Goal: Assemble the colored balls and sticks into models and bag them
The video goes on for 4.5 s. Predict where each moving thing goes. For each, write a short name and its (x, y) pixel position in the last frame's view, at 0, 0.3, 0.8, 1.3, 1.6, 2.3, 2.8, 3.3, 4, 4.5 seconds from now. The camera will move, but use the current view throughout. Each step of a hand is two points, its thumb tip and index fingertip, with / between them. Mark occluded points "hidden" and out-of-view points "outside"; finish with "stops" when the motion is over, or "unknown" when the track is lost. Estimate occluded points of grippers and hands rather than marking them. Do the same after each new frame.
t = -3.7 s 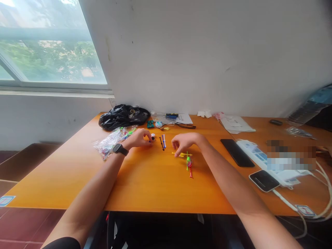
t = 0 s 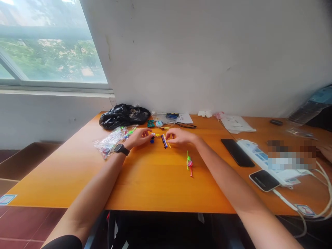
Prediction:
green stick: (187, 160) (187, 160) (194, 154) (196, 158) (198, 157) (198, 157) (198, 157) (186, 154) (171, 122) (163, 129)
green ball: (189, 158) (191, 157) (195, 154) (197, 155) (199, 157) (199, 157) (199, 157) (186, 154) (172, 124) (162, 130)
red stick: (191, 169) (191, 169) (194, 162) (198, 160) (201, 171) stops
red ball: (190, 164) (190, 164) (194, 158) (198, 157) (204, 168) stops
left hand: (154, 135)/(153, 134) (153, 134)/(153, 133) (157, 135)/(158, 136) (160, 138)/(161, 139) (161, 137)/(161, 140) (184, 166)/(189, 156) (186, 171)/(192, 162) (179, 157)/(182, 158) (167, 133)/(167, 127) (164, 132)/(164, 129)
right hand: (168, 143)/(166, 141) (191, 166)/(183, 161) (192, 158)/(191, 150) (198, 159)/(192, 151) (191, 157)/(187, 150) (185, 149)/(186, 144) (186, 150)/(185, 146) (190, 158)/(185, 152) (170, 122)/(170, 124) (163, 131)/(164, 131)

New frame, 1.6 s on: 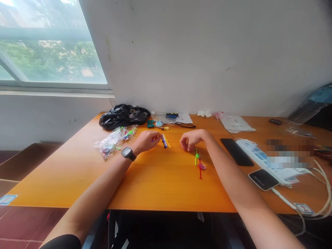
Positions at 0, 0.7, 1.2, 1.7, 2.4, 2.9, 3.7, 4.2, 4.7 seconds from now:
green stick: (196, 156) (196, 156) (196, 156) (186, 154) (171, 122) (163, 129) (169, 136) hidden hidden
green ball: (198, 156) (198, 156) (198, 156) (186, 153) (172, 124) (162, 130) (160, 136) (158, 140) hidden
left hand: (160, 137)/(161, 140) (184, 166)/(189, 156) (186, 171)/(192, 161) (179, 157)/(182, 158) (166, 133)/(167, 127) (164, 132)/(164, 129) (164, 143)/(165, 142) (161, 141)/(163, 139) (161, 139)/(157, 138)
right hand: (190, 157)/(186, 150) (185, 149)/(186, 144) (185, 149)/(185, 146) (190, 158)/(185, 151) (170, 122)/(170, 124) (162, 131)/(163, 131) (167, 138)/(168, 131) (165, 140)/(162, 137) (163, 141)/(157, 135)

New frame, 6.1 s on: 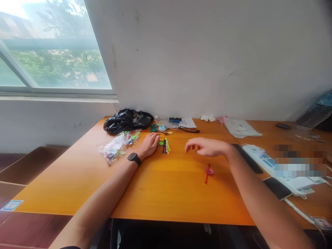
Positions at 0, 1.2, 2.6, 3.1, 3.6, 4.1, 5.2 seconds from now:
red stick: (207, 174) (174, 156) (175, 158) (180, 149) (171, 147) (170, 146) hidden
red ball: (210, 172) (171, 155) (170, 159) (162, 150) (159, 147) hidden hidden
left hand: (160, 136)/(161, 138) (175, 157)/(174, 153) (169, 163)/(169, 164) (163, 152)/(165, 153) (161, 148)/(163, 148) (163, 150)/(165, 142) (157, 143)/(159, 136)
right hand: (198, 154)/(188, 154) (172, 151)/(172, 154) (172, 159)/(172, 159) (176, 149)/(176, 149) (170, 155)/(167, 145) (168, 159)/(167, 151) (157, 151)/(159, 141)

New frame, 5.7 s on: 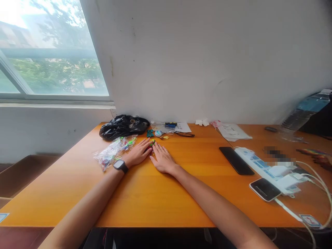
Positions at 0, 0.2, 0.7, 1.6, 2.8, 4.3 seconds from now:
left hand: (152, 149)/(154, 142) (152, 150)/(153, 141) (150, 148)/(151, 146) (148, 146)/(150, 145) (146, 143)/(145, 141) (172, 141)/(169, 143)
right hand: (150, 157)/(153, 145) (150, 157)/(152, 146) (151, 157)/(151, 148) (151, 157)/(151, 146) (150, 159)/(150, 146) (172, 162)/(169, 157)

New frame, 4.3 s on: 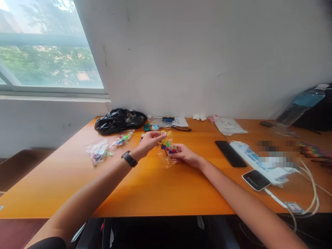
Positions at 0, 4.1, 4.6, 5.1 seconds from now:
clear plastic bag of parts: (167, 149) (167, 125) (166, 124) hidden
blue stick with ball: (170, 151) (182, 155) stops
green stick with ball: (168, 145) (182, 145) stops
right hand: (168, 156)/(165, 150) (174, 127)/(174, 127) (175, 126)/(174, 125) (168, 126)/(170, 123)

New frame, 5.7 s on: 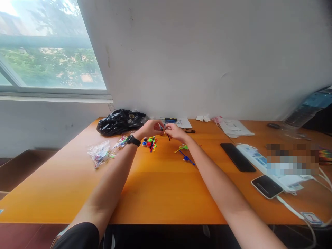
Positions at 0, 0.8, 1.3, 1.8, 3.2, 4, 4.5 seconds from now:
black stick: (168, 134) (170, 141) stops
black ball: (163, 128) (160, 137) (159, 138) (159, 138) (159, 138) (159, 138) hidden
yellow stick with ball: (179, 149) (180, 149) (171, 128) (167, 119) (169, 122) (168, 129) (171, 139)
left hand: (163, 134)/(163, 130) (159, 139)/(161, 136) (166, 123)/(165, 124) (168, 120)/(166, 120) (167, 129)/(168, 124) (161, 136)/(163, 134) (157, 145)/(159, 142)
right hand: (163, 133)/(165, 132) (183, 148)/(180, 144) (172, 130)/(174, 129) (166, 120)/(168, 117) (164, 125)/(169, 125) (167, 133)/(168, 132) (176, 139)/(176, 138)

